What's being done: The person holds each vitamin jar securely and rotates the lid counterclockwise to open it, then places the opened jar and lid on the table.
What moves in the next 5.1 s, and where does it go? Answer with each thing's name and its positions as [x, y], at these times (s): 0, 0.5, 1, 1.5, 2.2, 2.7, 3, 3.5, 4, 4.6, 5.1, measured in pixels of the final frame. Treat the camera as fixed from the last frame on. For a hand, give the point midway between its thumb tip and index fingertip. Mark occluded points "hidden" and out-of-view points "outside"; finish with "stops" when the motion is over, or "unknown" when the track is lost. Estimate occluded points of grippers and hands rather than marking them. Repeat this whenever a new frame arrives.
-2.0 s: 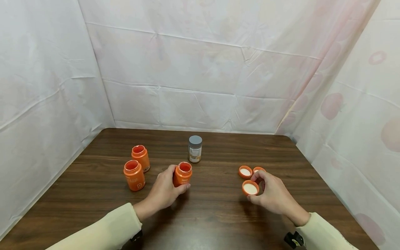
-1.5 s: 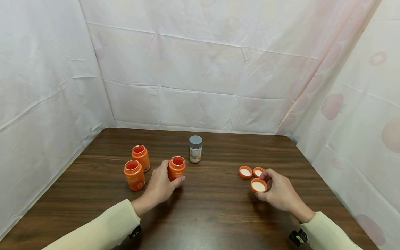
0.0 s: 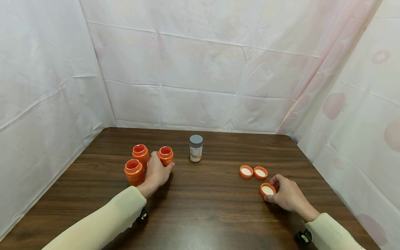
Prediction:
left hand: [165, 160] [164, 160] [163, 154] [168, 148] [182, 150] [192, 159] [193, 161] [193, 158] [193, 154] [192, 151] [192, 147]
right hand: [268, 193] [268, 192] [265, 188] [257, 187] [246, 188] [239, 190] [236, 191] [232, 195] [228, 199] [227, 203] [227, 203]

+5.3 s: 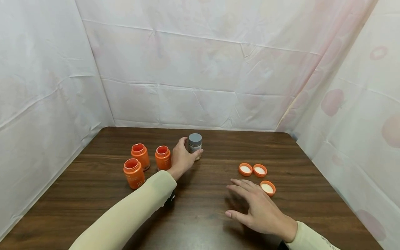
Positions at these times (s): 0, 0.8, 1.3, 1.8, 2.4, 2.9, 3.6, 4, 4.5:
gray vitamin jar with label: [196, 150] [195, 150] [195, 149] [196, 152] [195, 159] [195, 166] [196, 173] [195, 177] [195, 182]
gray screw lid: [195, 138] [195, 138] [195, 137] [196, 139] [196, 147] [198, 153] [200, 161] [201, 166] [203, 172]
left hand: [192, 144] [195, 143] [195, 142] [196, 144] [196, 152] [198, 158] [200, 166] [201, 172] [202, 179]

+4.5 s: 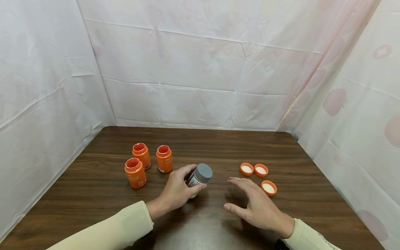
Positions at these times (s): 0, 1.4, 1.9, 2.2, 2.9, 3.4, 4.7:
gray vitamin jar with label: [196, 182] [198, 191] stops
gray screw lid: [204, 172] [211, 185] stops
left hand: [203, 178] [207, 192] stops
right hand: [225, 194] [213, 188] [208, 186] stops

